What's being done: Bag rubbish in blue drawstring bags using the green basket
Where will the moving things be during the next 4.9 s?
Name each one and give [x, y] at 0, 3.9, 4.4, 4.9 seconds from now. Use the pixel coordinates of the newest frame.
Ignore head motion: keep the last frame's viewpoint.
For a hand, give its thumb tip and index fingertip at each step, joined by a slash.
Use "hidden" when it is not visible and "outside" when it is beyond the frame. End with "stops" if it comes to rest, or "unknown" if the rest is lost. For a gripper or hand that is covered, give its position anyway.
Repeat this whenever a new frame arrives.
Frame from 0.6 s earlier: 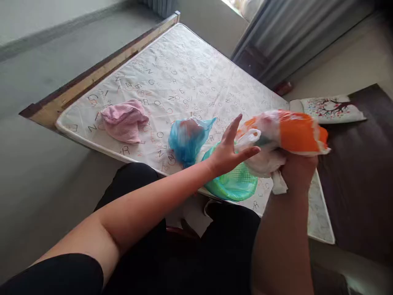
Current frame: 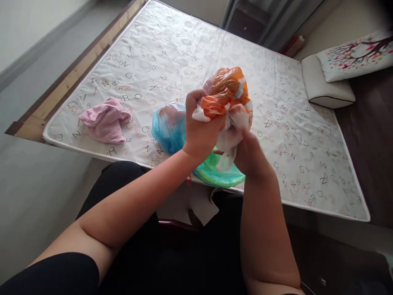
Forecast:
orange and white plastic bag: [227, 111] [233, 157] stops
blue bag with red drawstring: [218, 170] [221, 151] [226, 147] [221, 143]
green plastic basket: [219, 172] [222, 150] [225, 138] [225, 138]

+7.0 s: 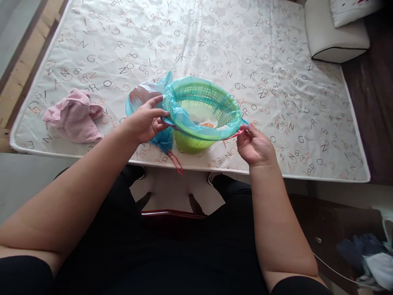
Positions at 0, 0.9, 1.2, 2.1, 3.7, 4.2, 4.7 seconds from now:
blue bag with red drawstring: [200, 121] [196, 126] [193, 125] [200, 144] [196, 124] [214, 124] [247, 125]
green plastic basket: [203, 116] [203, 116] [203, 116] [203, 116] [203, 116] [203, 116] [209, 130]
left hand: [170, 115]/[169, 96] [167, 114]/[158, 103] [165, 114]/[158, 105] [169, 121]/[168, 114] [163, 78]/[154, 75] [172, 89]/[166, 87] [187, 129]/[172, 112]
right hand: [246, 120]/[248, 124] [237, 124]/[235, 113] [209, 137]/[199, 135] [240, 124]/[243, 126] [244, 92]/[242, 83] [293, 68]/[305, 60] unknown

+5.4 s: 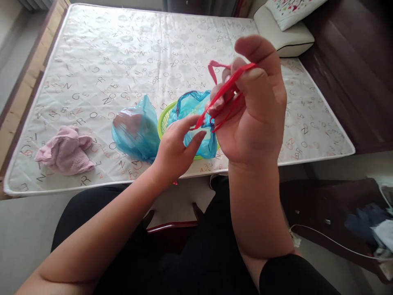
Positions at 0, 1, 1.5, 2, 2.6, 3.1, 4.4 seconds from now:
blue bag with red drawstring: [195, 121] [204, 123] [188, 150] [190, 145] [192, 142] [190, 152] [190, 139]
left hand: [211, 133]/[203, 124] [178, 110]/[184, 115] [170, 107]/[183, 115] [203, 129]/[200, 129] [174, 111]/[179, 124] [180, 114]/[186, 121] [176, 112]/[179, 118]
right hand: [234, 63]/[245, 47] [170, 120]/[167, 114] [181, 112]/[178, 116] [185, 103]/[188, 112] [195, 93]/[200, 103] [174, 114]/[183, 115] [193, 112]/[200, 93]

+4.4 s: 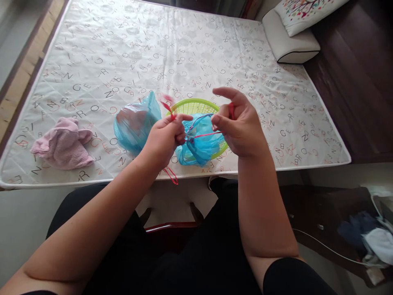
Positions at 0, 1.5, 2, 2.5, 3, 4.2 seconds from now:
blue bag with red drawstring: [200, 141] [193, 147] [192, 143] [186, 135] [187, 137] [186, 152]
left hand: [187, 112]/[189, 119] [206, 126]/[187, 133] [203, 114]/[190, 127] [136, 67]/[152, 115] [180, 99]/[180, 126] [185, 122]/[185, 126]
right hand: [207, 114]/[214, 95] [194, 120]/[182, 107] [197, 117]/[187, 112] [198, 118]/[196, 123] [170, 141]/[178, 92] [190, 121]/[186, 124]

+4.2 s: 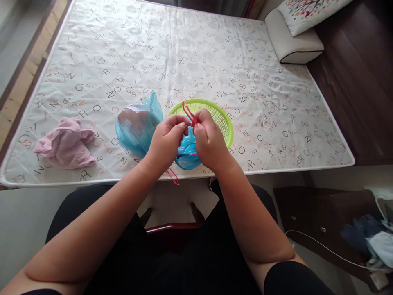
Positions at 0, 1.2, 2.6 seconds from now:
blue bag with red drawstring: [188, 152] [193, 154] [181, 162]
left hand: [187, 123]/[187, 126] [196, 144]/[186, 142] [196, 172]/[183, 157]
right hand: [192, 121]/[188, 125] [185, 127]/[185, 127] [186, 150]/[180, 145]

